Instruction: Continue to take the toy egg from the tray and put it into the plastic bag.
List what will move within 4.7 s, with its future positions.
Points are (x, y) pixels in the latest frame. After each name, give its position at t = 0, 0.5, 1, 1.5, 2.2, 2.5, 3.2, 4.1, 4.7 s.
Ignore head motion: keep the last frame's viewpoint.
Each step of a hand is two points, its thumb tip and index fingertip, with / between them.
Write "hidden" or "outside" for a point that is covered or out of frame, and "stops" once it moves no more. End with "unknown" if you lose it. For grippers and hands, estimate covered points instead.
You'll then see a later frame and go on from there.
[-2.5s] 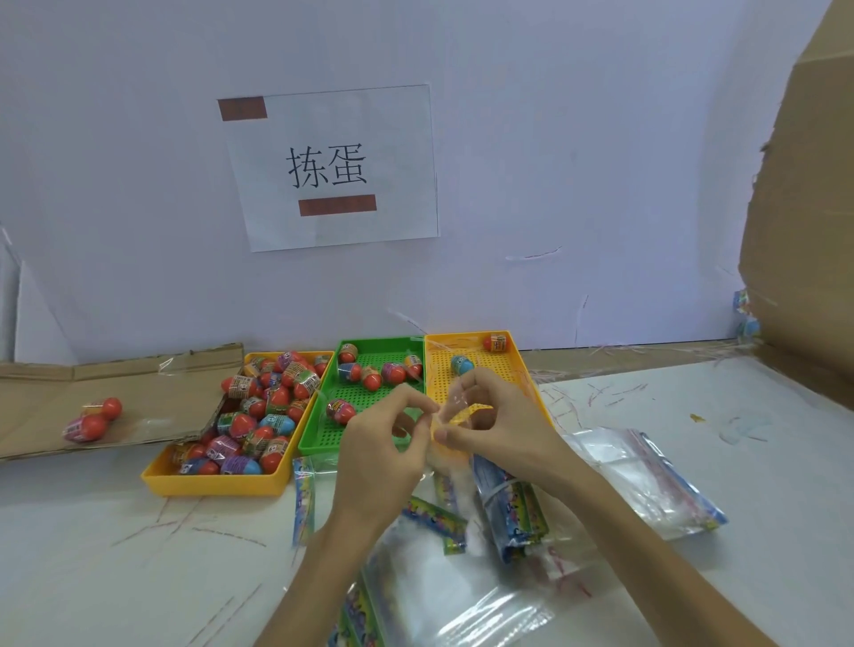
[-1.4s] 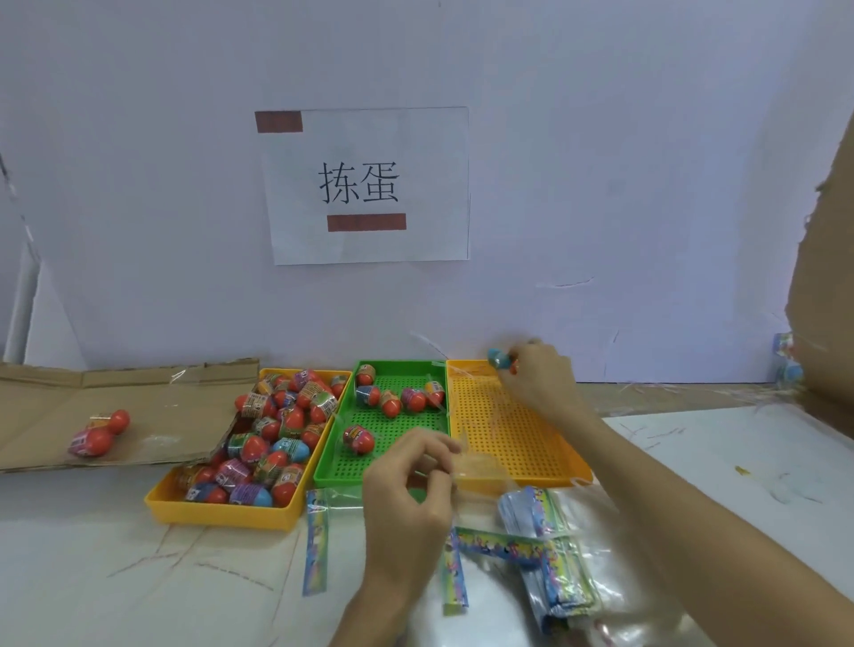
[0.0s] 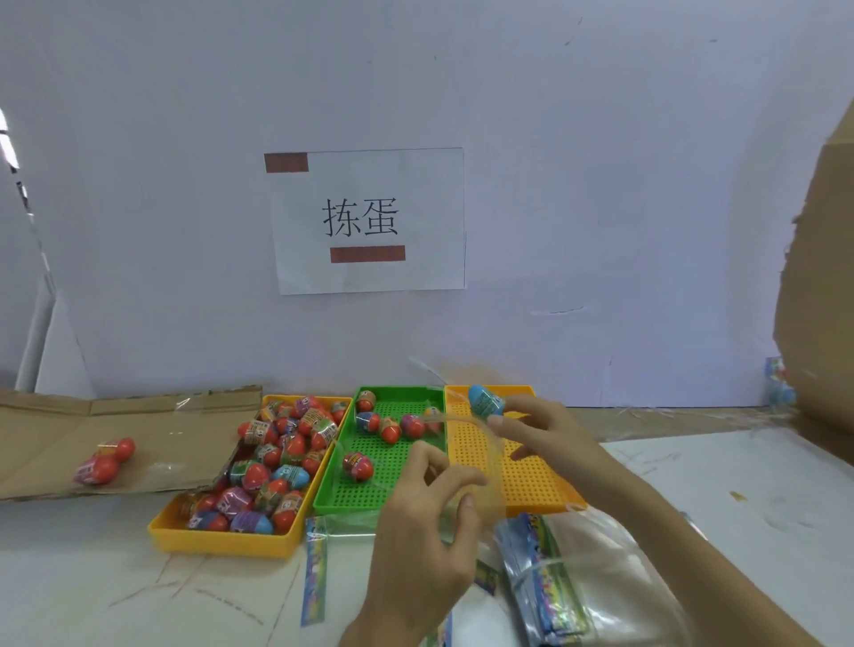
clear plastic bag with colorful header: (467, 487) (452, 496) (455, 523) (457, 530) (456, 525) (464, 531) (464, 539) (408, 600) (443, 605)
blue toy egg: (486, 403) (520, 414) (494, 445) (478, 468) (481, 478) (504, 463) hidden (539, 496) hidden
red toy egg with orange wrapper: hidden (534, 398) (511, 408) (502, 413) (511, 496) stops
left hand: (474, 490)/(492, 482) (476, 477)/(482, 463) (474, 502)/(482, 492) (488, 500)/(488, 498) (494, 500)/(477, 513) (498, 515)/(482, 528) (485, 524)/(482, 535) (477, 515)/(464, 537) (451, 489)/(445, 513)
right hand: (483, 415)/(477, 407) (513, 437)/(520, 409) (498, 463)/(498, 427) (505, 464)/(488, 430) (504, 455)/(495, 425) (500, 457)/(498, 451) (516, 522)/(467, 524) (462, 601)/(424, 582) (467, 523)/(453, 522)

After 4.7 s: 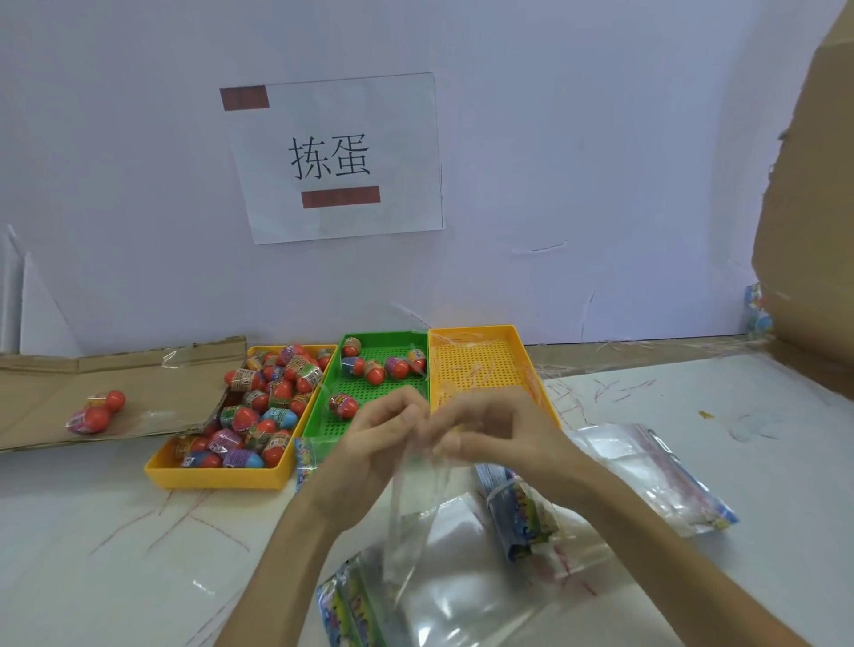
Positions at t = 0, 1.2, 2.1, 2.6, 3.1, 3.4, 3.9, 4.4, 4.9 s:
clear plastic bag with colorful header: (416, 514) (408, 492) (402, 487) (408, 490) (411, 490) (408, 489) (409, 482) (437, 439) (469, 407)
blue toy egg: hidden (461, 452) (400, 477) (406, 482) (408, 483) (406, 485) (394, 488) (429, 458) (459, 425)
red toy egg with orange wrapper: (486, 421) (486, 421) (486, 421) (484, 418) (490, 398) (462, 417) (428, 461) (446, 424) (477, 393)
left hand: (424, 415)/(419, 436) (460, 439)/(470, 449) (452, 420)/(462, 424) (455, 424)/(466, 431) (456, 427)/(468, 434) (463, 426)/(473, 434) (458, 418)/(464, 423) (427, 412)/(436, 366) (457, 415)/(422, 350)
right hand: (437, 442)/(424, 441) (470, 429)/(460, 425) (459, 434)/(450, 415) (483, 415)/(472, 398) (491, 395)/(488, 380) (466, 411)/(462, 405) (457, 415)/(440, 424) (443, 411)/(472, 340) (471, 388)/(488, 341)

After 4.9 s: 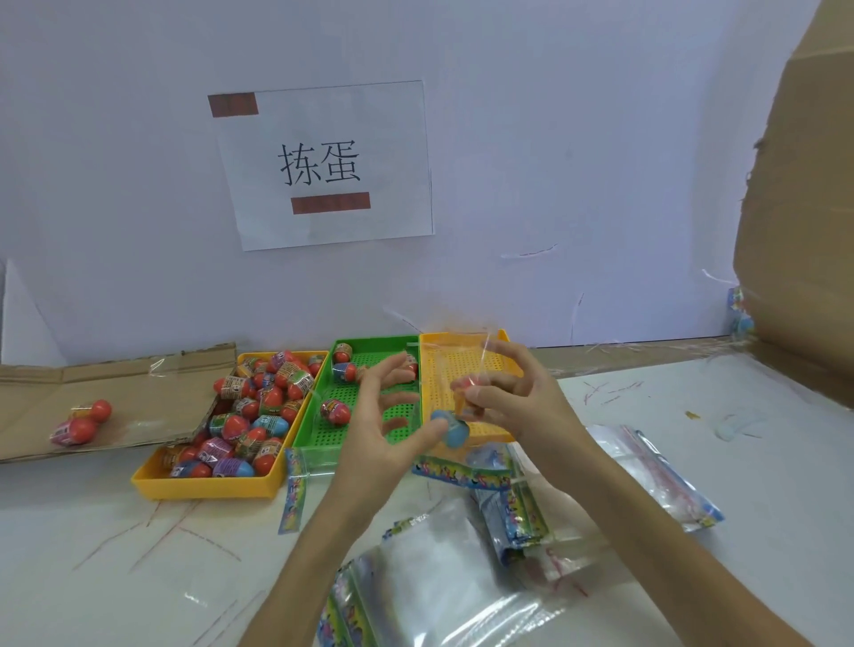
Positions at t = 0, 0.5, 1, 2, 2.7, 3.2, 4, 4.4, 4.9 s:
clear plastic bag with colorful header: (460, 411) (451, 407) (433, 400) (427, 389) (416, 402) (392, 396) (387, 399) (342, 399) (251, 401)
blue toy egg: (451, 430) (430, 433) (429, 437) (411, 421) (414, 440) (399, 430) (404, 428) (346, 428) (278, 428)
red toy egg with orange wrapper: (468, 398) (466, 413) (458, 420) (457, 408) (441, 414) (425, 401) (424, 394) (357, 392) (266, 399)
left hand: (449, 420)/(414, 356) (450, 429)/(454, 426) (438, 413)/(445, 418) (441, 409)/(441, 401) (426, 404)/(434, 383) (405, 391)/(412, 367) (404, 386)/(416, 373) (372, 395)/(354, 380) (292, 396)/(253, 397)
right hand: (463, 393)/(478, 345) (459, 393)/(461, 359) (446, 404)/(450, 373) (462, 386)/(462, 383) (449, 399)/(454, 385) (450, 407)/(450, 396) (460, 407)/(453, 384) (456, 398)/(444, 391) (325, 423)/(327, 393)

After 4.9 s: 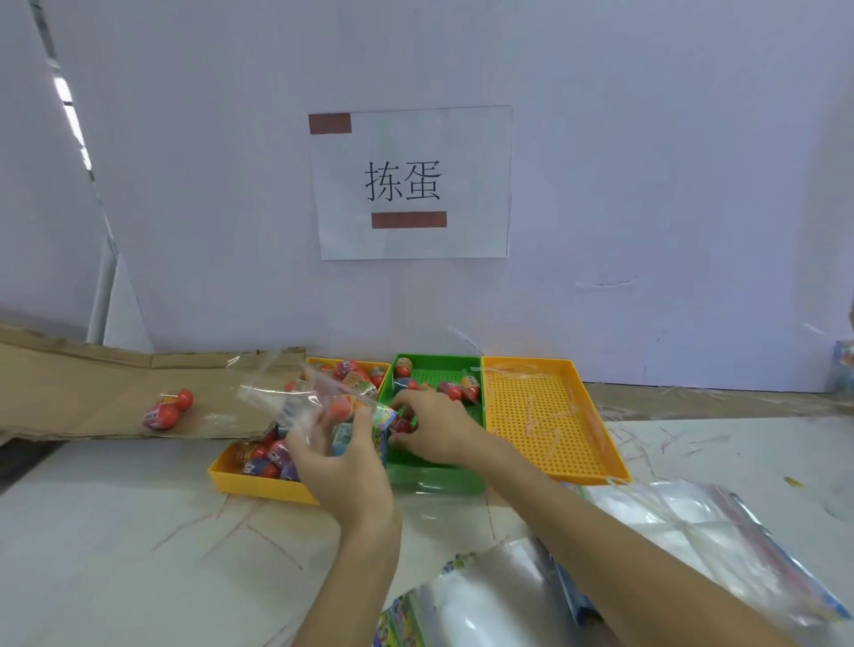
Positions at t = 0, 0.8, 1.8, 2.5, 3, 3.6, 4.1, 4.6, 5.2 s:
clear plastic bag with colorful header: (323, 407) (491, 419) (429, 414) (429, 412) (435, 404) (444, 412) (454, 411) (460, 414) (452, 409)
blue toy egg: (346, 438) (476, 456) (418, 442) (413, 442) (421, 443) (428, 448) (433, 448) (434, 450) (431, 440)
red toy egg with orange wrapper: (340, 408) (508, 441) (451, 416) (446, 414) (456, 419) (463, 425) (470, 427) (481, 435) (477, 425)
red toy egg with dark pink wrapper: (400, 426) (551, 359) (414, 416) (412, 414) (429, 413) (439, 420) (450, 419) (453, 419) (442, 406)
red toy egg with purple wrapper: (450, 391) (450, 391) (450, 391) (449, 320) (434, 351) (443, 354) (458, 375) (472, 404) (459, 393)
left hand: (362, 407)/(325, 404) (508, 448)/(497, 412) (446, 409)/(436, 398) (446, 411)/(432, 390) (461, 414)/(439, 391) (471, 423)/(449, 393) (479, 426)/(452, 386) (478, 426)/(464, 395) (463, 409)/(457, 375)
right hand: (385, 437)/(389, 407) (556, 366)/(557, 344) (494, 390)/(488, 371) (459, 316)/(446, 304) (433, 333)/(429, 334) (442, 349)/(431, 335) (465, 349)/(441, 355) (466, 323)/(458, 278) (443, 379)/(436, 373)

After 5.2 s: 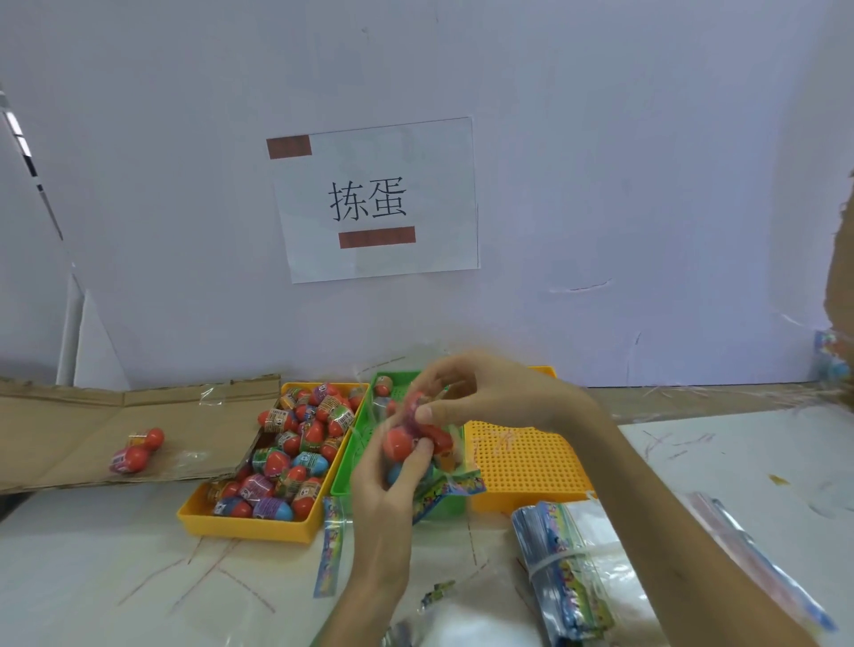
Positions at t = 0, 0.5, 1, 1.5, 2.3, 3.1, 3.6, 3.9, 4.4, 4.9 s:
clear plastic bag with colorful header: (420, 438) (415, 437) (408, 414) (405, 420) (405, 408) (445, 456) (475, 469) (463, 471) (463, 479) (459, 495)
blue toy egg: (398, 474) (386, 468) (395, 447) (383, 455) (393, 444) (450, 487) (469, 503) (462, 508) (468, 523) (452, 537)
red toy egg with orange wrapper: (446, 454) (439, 453) (441, 428) (430, 440) (439, 423) (480, 474) (502, 496) (493, 494) (502, 503) (489, 520)
red toy egg with dark pink wrapper: (399, 443) (392, 430) (393, 415) (380, 420) (387, 407) (424, 446) (450, 458) (443, 473) (450, 489) (440, 502)
red toy egg with purple wrapper: (427, 420) (427, 427) (415, 378) (411, 394) (407, 386) (444, 429) (479, 454) (467, 457) (471, 469) (465, 482)
left hand: (430, 438)/(423, 402) (408, 422)/(416, 411) (434, 430)/(423, 398) (411, 425)/(408, 400) (423, 432)/(389, 392) (454, 439)/(451, 436) (480, 447)/(474, 431) (427, 433)/(446, 424) (412, 432)/(426, 430) (416, 431)/(433, 430)
right hand: (409, 407)/(404, 400) (405, 410)/(403, 401) (391, 396)/(397, 360) (387, 384)/(388, 374) (382, 385)/(386, 357) (467, 438)/(474, 435) (481, 421)/(486, 425) (480, 418)/(485, 431) (489, 420)/(487, 427) (486, 437)/(488, 439)

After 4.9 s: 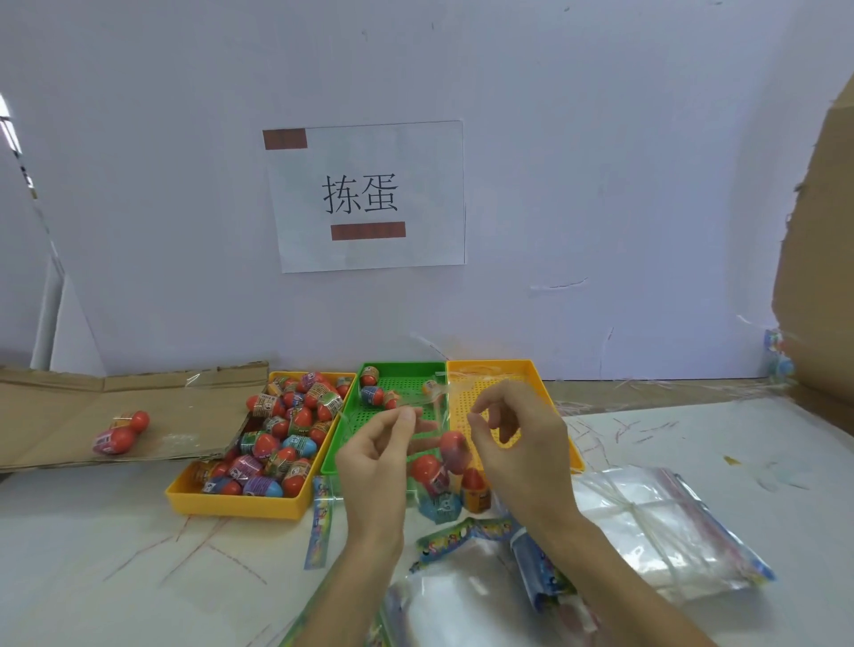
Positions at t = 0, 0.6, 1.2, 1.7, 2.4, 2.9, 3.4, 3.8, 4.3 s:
clear plastic bag with colorful header: (447, 467) (454, 483) (460, 490) stops
red toy egg with orange wrapper: (475, 490) (474, 497) (469, 507) (467, 511) (466, 514) (465, 514) (468, 513) hidden hidden
red toy egg with purple wrapper: (455, 451) (458, 463) (460, 476) (463, 474) (465, 472) (464, 469) (465, 466) (458, 464) hidden
left hand: (407, 409)/(424, 407) (442, 421)/(463, 407) (445, 430)/(467, 415) (447, 432)/(466, 421) (452, 432)/(468, 430) (451, 433)/(469, 430) (453, 431)/(468, 428) (444, 429)/(462, 421) (452, 432)/(465, 433)
right hand: (472, 415)/(475, 414) (453, 413)/(450, 409) (452, 420)/(449, 414) (452, 420)/(448, 412) (459, 416)/(454, 420) (458, 417)/(453, 421) (461, 414)/(459, 419) (455, 417)/(450, 412) (464, 419)/(461, 423)

